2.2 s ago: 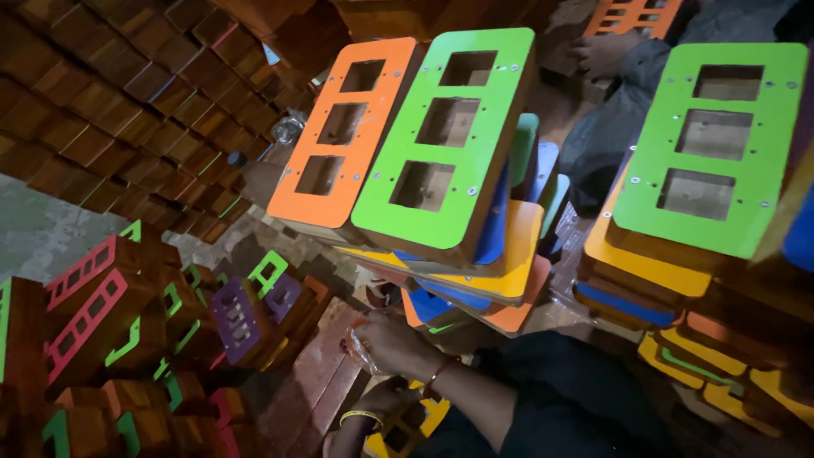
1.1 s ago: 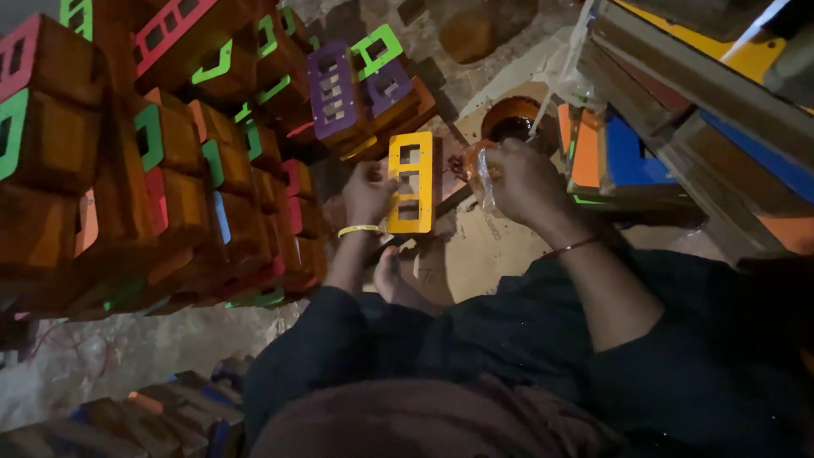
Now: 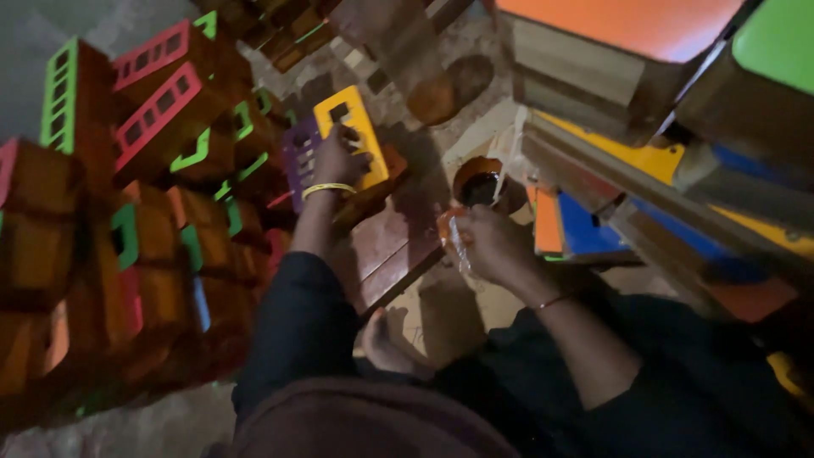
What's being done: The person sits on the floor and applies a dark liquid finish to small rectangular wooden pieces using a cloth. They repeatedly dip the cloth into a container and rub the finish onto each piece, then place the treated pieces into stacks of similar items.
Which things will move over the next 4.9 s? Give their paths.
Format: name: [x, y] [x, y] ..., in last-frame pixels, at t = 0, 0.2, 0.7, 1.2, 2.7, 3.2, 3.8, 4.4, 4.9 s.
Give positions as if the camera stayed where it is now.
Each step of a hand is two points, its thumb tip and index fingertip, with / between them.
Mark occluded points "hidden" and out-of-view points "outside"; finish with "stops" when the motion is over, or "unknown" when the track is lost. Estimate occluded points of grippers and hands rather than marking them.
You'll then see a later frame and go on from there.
yellow-faced wooden switch box: [352, 137] [342, 133] [341, 118] stops
orange-faced wooden switch box: [610, 38] [610, 38] [610, 38] outside [390, 242] [390, 242] [390, 242] [377, 227] [384, 227]
green-faced wooden switch box: [766, 70] [766, 70] [766, 70] [766, 70] [766, 70] outside [402, 251] [413, 255] [411, 238]
stained cloth pad in plastic wrap: [450, 234] [447, 231] [450, 225] [451, 224] [457, 228] [461, 228] [469, 232] [475, 234] [481, 233]
left hand: [370, 159]/[354, 139] [348, 146]/[334, 130] [442, 93]/outside [478, 115]/[498, 57] [741, 30]/outside unknown
right hand: [453, 243]/[452, 223] [455, 244]/[450, 227] [445, 224]/[439, 221] [448, 224]/[445, 218] [459, 236]/[456, 233] [458, 221]/[461, 230] [472, 237]/[464, 224] [486, 252]/[480, 229] [484, 239]/[484, 220]

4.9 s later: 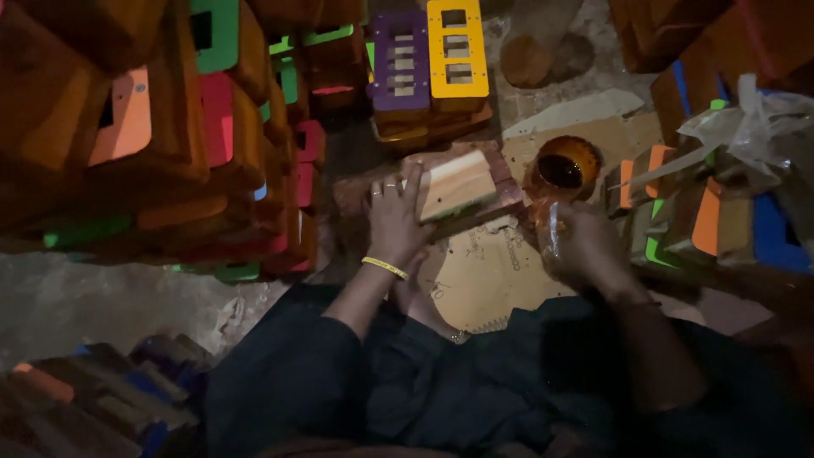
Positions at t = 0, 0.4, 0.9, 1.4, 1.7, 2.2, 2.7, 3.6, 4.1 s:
orange-faced wooden switch box: [448, 172] [437, 156] [447, 153] [440, 147] [439, 170] [428, 180] [431, 175] [428, 168] [422, 164]
green-faced wooden switch box: [455, 197] [450, 178] [461, 170] [456, 168] [455, 188] [445, 200] [448, 194] [449, 181] [447, 174]
stained cloth pad in plastic wrap: [544, 224] [565, 178] [547, 172] [566, 133] [566, 149] [562, 155] [594, 136] [413, 205] [414, 182]
left hand: [432, 229]/[417, 162] [439, 209]/[410, 153] [439, 194]/[422, 144] [442, 201]/[419, 153] [439, 227]/[405, 155] [415, 259]/[377, 170] [416, 234]/[358, 159] [389, 181]/[338, 145] [370, 177]/[340, 143]
right hand: [546, 231]/[552, 213] [570, 177]/[581, 176] [568, 172]/[574, 161] [570, 123]/[588, 122] [570, 135]/[583, 135] [560, 149]/[573, 145] [595, 141]/[598, 143] [435, 214]/[427, 210] [433, 196]/[430, 192]

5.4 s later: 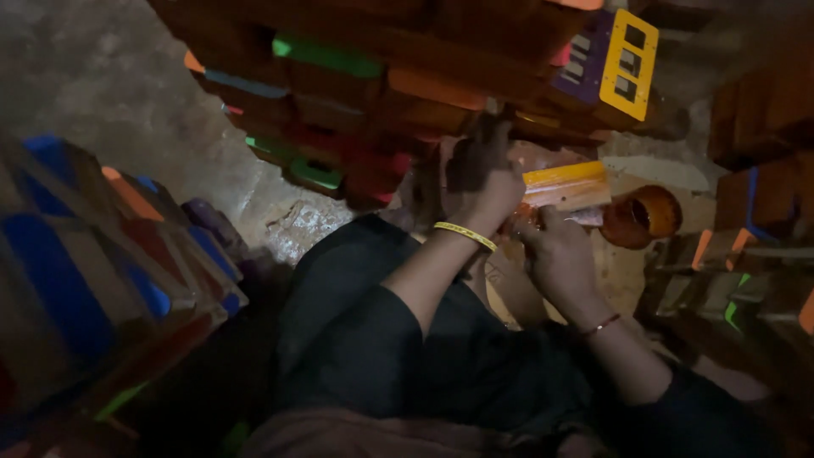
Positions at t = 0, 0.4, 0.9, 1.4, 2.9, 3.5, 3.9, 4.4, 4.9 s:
orange-faced wooden switch box: [558, 176] [552, 175] [553, 179] [573, 180] [567, 188] [563, 188] [559, 188] [553, 194] [530, 199]
green-faced wooden switch box: [565, 196] [553, 197] [554, 201] [592, 197] [568, 215] [567, 216] [564, 214] [555, 219] [527, 229]
stained cloth pad in plastic wrap: [523, 221] [597, 195] [619, 202] [548, 177] [624, 224] [632, 208] [625, 211] [663, 227] [627, 288]
left hand: [514, 161]/[506, 110] [522, 155]/[507, 113] [522, 151]/[510, 115] [543, 156]/[496, 110] [532, 188]/[509, 147] [523, 197]/[511, 160] [522, 204]/[504, 161] [521, 233]/[508, 167] [500, 239]/[504, 168]
right hand: [551, 238]/[536, 229] [605, 206]/[607, 196] [615, 215]/[617, 206] [543, 208]/[538, 201] [621, 229]/[631, 217] [635, 219]/[640, 213] [624, 223]/[631, 216] [664, 242]/[676, 235] [625, 304]/[617, 293]

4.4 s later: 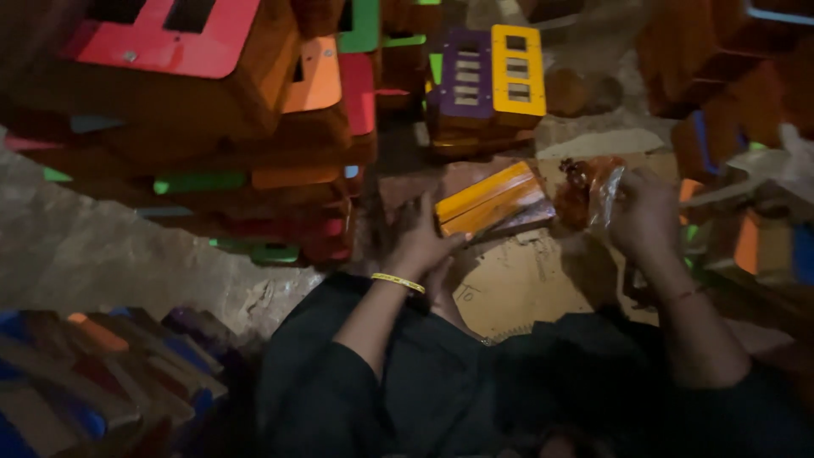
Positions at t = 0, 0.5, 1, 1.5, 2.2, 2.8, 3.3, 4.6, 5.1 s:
orange-faced wooden switch box: [482, 192] [474, 200] [482, 186] [482, 135] [453, 169] [501, 192] [503, 196] [466, 157] [470, 185]
green-faced wooden switch box: [492, 214] [482, 227] [484, 207] [476, 189] [472, 209] [512, 218] [514, 221] [481, 192] [473, 212]
stained cloth pad in plastic wrap: [596, 184] [581, 255] [578, 244] [580, 230] [584, 233] [577, 198] [571, 199] [599, 183] [485, 172]
left hand: [466, 238]/[433, 183] [459, 247]/[438, 182] [477, 225]/[478, 144] [478, 187]/[469, 110] [474, 233]/[436, 179] [497, 246]/[476, 186] [497, 247]/[482, 187] [469, 227]/[437, 171] [484, 231]/[455, 173]
right hand: [602, 199]/[612, 188] [584, 271]/[574, 264] [576, 248]/[572, 252] [575, 240]/[571, 254] [590, 235]/[593, 223] [573, 231]/[580, 219] [569, 225]/[574, 218] [605, 205]/[608, 196] [504, 198]/[497, 191]

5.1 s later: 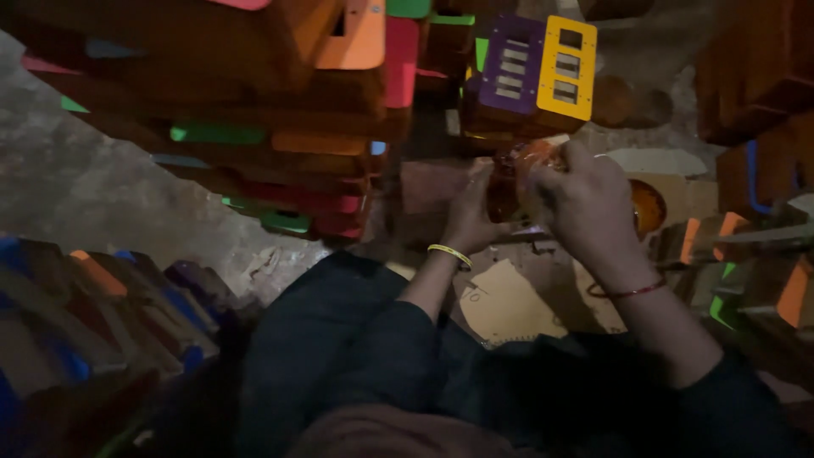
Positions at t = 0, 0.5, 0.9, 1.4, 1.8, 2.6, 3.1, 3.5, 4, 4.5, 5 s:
orange-faced wooden switch box: [511, 178] [524, 166] [534, 157] [537, 153] [524, 161] [535, 162] [532, 157] [528, 160] [515, 147] [543, 151] [560, 157]
green-faced wooden switch box: [510, 206] [530, 195] [547, 185] [550, 184] [537, 190] [548, 191] [543, 187] [540, 190] [521, 188] [548, 199] [555, 210]
stained cloth pad in plastic wrap: [535, 163] [505, 155] [602, 154] [630, 159] [570, 138] [610, 175] [591, 204] [590, 179] [634, 240] stops
left hand: [519, 227]/[497, 163] [518, 220]/[497, 165] [514, 223]/[498, 161] [516, 221]/[497, 158] [517, 222]/[498, 162] [520, 219]/[502, 160] [518, 220]/[499, 159] [517, 225]/[498, 161] [512, 217]/[494, 154] [533, 203]/[504, 120] [551, 191]/[585, 99]
right hand: [552, 193]/[546, 185] [518, 172]/[515, 165] [604, 149]/[612, 135] [635, 177]/[638, 155] [576, 154]/[572, 151] [610, 183]/[616, 177] [584, 200]/[586, 195] [585, 180]/[587, 169] [622, 249]/[630, 244] [639, 239]/[640, 239] [634, 250]/[633, 248]

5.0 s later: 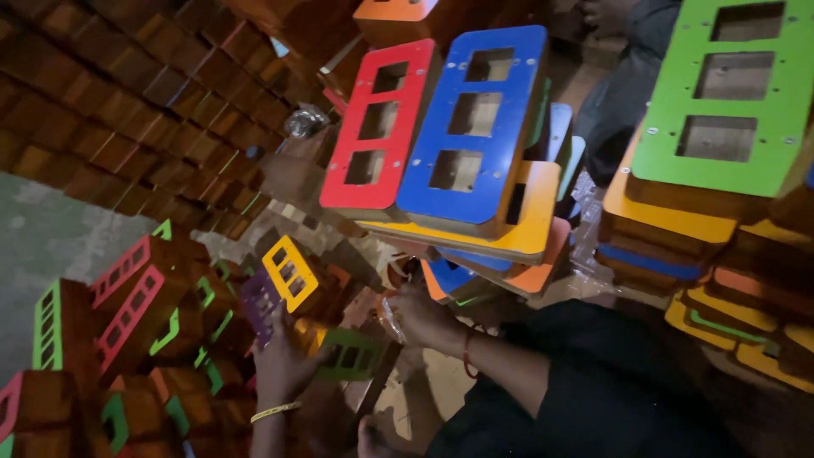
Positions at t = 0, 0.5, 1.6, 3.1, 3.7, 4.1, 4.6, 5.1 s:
orange-faced wooden switch box: [305, 335] [304, 353] [318, 329] [319, 339] [325, 340] [319, 344] stops
green-faced wooden switch box: [346, 354] [328, 358] [339, 325] [337, 344] [345, 346] [340, 353] stops
stained cloth pad in plastic wrap: [389, 314] [384, 320] [309, 382] [346, 292] [370, 284] [361, 298] [361, 299] [344, 300]
left hand: [329, 350]/[273, 301] [331, 406]/[295, 403] [339, 386]/[306, 376] [346, 381]/[302, 373] [344, 392]/[306, 384] [343, 397]/[308, 386] stops
right hand: [396, 322]/[395, 322] [390, 331]/[384, 318] [334, 373]/[333, 370] [352, 289]/[353, 284] [370, 286]/[371, 274] [363, 302]/[367, 293] [363, 297]/[364, 292] [343, 305]/[341, 296]

